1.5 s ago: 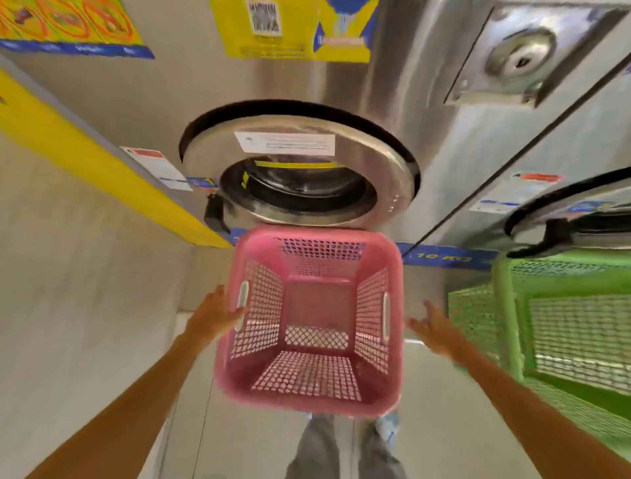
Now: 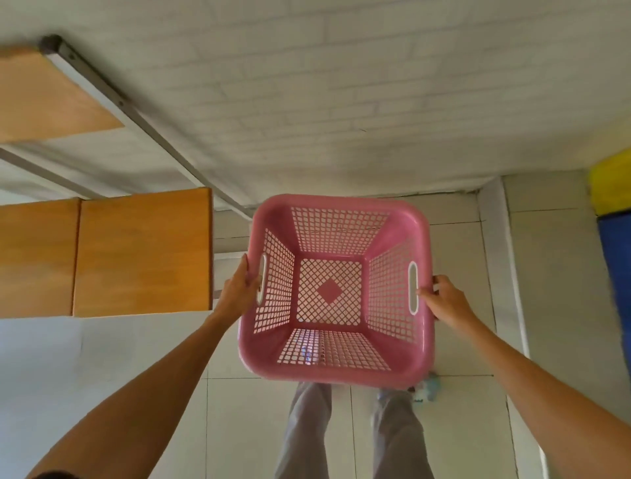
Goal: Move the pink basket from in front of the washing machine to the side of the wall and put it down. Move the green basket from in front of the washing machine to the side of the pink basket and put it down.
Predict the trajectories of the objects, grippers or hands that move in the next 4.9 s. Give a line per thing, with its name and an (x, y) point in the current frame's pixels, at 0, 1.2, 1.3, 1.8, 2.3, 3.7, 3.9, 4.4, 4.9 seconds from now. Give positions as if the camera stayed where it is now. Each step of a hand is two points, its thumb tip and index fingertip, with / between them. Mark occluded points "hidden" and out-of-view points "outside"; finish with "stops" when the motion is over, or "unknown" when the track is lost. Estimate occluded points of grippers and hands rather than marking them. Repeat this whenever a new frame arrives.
pink plastic laundry basket: (335, 290) (293, 252) stops
green plastic laundry basket: outside outside outside outside outside outside outside (481, 465) (480, 329)
left hand: (257, 274)/(254, 254) (228, 288)/(225, 249) (246, 329)/(243, 282) outside outside outside outside outside/(424, 461) (429, 352)/(408, 307)
right hand: (419, 289)/(426, 284) (379, 315)/(409, 294) (424, 392)/(456, 362) unknown

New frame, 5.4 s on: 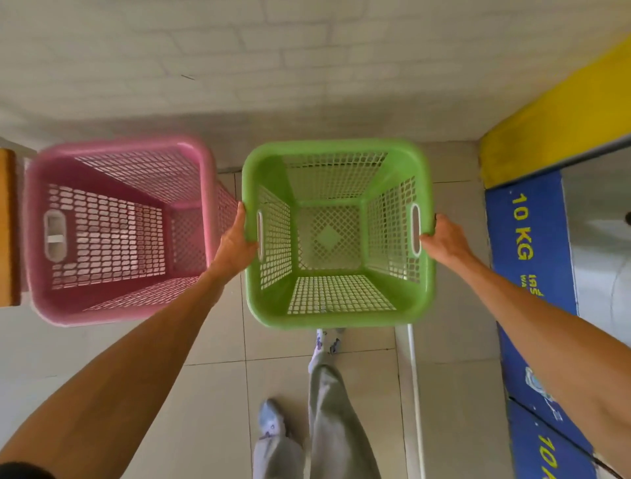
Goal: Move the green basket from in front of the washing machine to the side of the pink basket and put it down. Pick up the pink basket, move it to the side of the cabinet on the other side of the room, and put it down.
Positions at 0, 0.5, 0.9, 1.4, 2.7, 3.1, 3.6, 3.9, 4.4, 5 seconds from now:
pink plastic laundry basket: (128, 232) (128, 232) (128, 232) (128, 232) outside hidden hidden hidden hidden outside
green plastic laundry basket: (337, 234) (344, 227) (363, 215) stops
left hand: (254, 243)/(240, 200) (254, 232)/(235, 194) (142, 247)/(131, 210) (25, 248)/outside unknown
right hand: (422, 240)/(425, 229) (394, 220)/(420, 194) (276, 217)/(303, 181) (189, 226)/(217, 202) unknown

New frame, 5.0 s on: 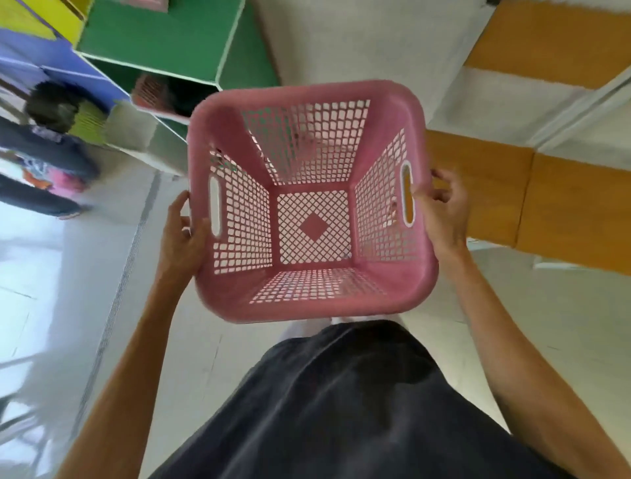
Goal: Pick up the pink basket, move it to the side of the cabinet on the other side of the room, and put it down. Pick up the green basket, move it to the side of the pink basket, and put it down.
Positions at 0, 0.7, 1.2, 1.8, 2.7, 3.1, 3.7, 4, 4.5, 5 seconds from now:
pink plastic laundry basket: (312, 204) (331, 150) (332, 148) (343, 149) stops
left hand: (204, 212)/(189, 190) (274, 141)/(274, 132) (285, 144)/(283, 136) (292, 109)/(277, 98) (579, 200)/(608, 166) outside outside outside outside outside
right hand: (415, 181)/(427, 170) (388, 161)/(389, 162) (378, 165)/(380, 164) (369, 134)/(375, 145) outside outside outside outside outside outside

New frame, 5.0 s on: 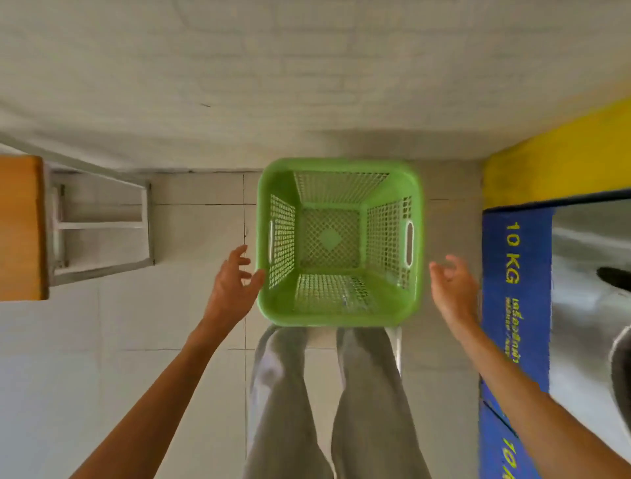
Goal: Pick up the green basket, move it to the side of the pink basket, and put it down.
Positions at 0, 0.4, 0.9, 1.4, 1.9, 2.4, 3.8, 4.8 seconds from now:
green plastic laundry basket: (339, 242) (341, 237) (288, 284) outside outside outside outside outside
left hand: (263, 270)/(245, 247) (275, 241)/(260, 227) (105, 367)/(70, 342) outside unknown
right hand: (434, 262)/(442, 260) (410, 234)/(419, 237) (387, 221)/(389, 221) outside unknown

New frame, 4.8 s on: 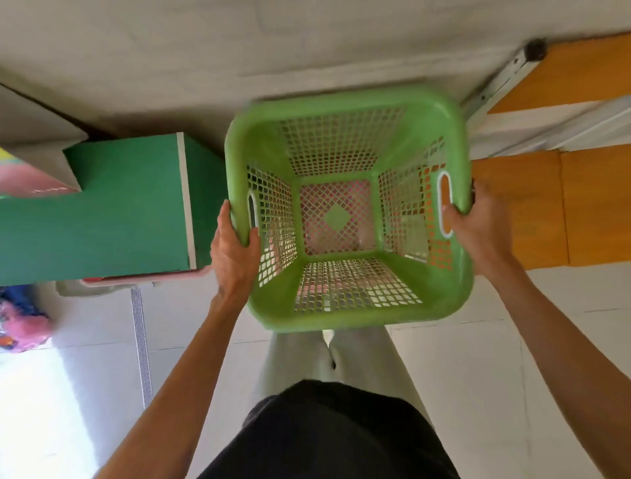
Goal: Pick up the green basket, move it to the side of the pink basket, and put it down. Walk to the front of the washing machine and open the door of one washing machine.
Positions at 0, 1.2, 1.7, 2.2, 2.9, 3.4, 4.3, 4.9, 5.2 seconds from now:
green plastic laundry basket: (347, 210) (332, 222) (340, 214) (340, 214) (340, 214) hidden hidden hidden hidden
left hand: (251, 227)/(222, 203) (280, 232)/(257, 213) (324, 242)/(301, 199) (441, 270)/(438, 230) outside outside outside outside outside
right hand: (444, 202)/(456, 192) (386, 228)/(404, 214) (439, 252)/(448, 245) (570, 350)/(590, 342) outside outside outside outside outside

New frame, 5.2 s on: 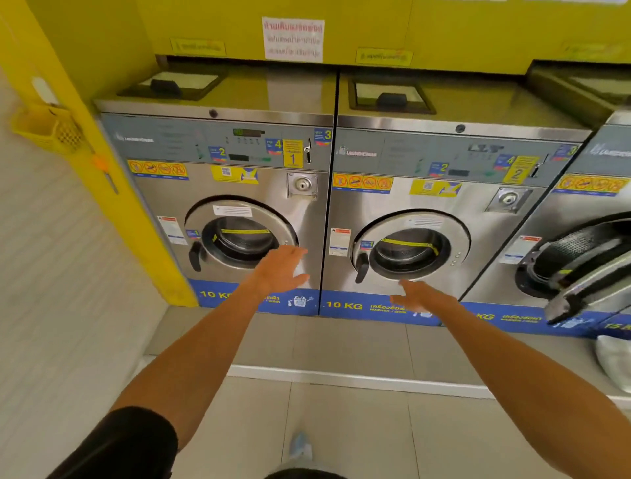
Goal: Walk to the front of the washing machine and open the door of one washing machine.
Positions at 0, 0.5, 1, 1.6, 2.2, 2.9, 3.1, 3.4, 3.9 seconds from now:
round steel washing machine door: (410, 248) (410, 248) (410, 248) (418, 248) (425, 271) (458, 289) (466, 293) (473, 298) (473, 293)
left hand: (307, 275)/(302, 251) (328, 230)/(331, 206) (331, 214)/(344, 204) (327, 218)/(341, 208) (330, 231)/(345, 208) (342, 230)/(351, 207) (342, 227)/(353, 203) (344, 225)/(356, 200) (350, 235)/(355, 212)
right hand: (392, 296)/(404, 281) (367, 251)/(376, 246) (370, 251)/(374, 253) (363, 250)/(370, 257) (394, 303)/(397, 298) (459, 324)/(462, 328) (480, 331)/(480, 340) (497, 334)/(497, 346) (494, 324)/(515, 329)

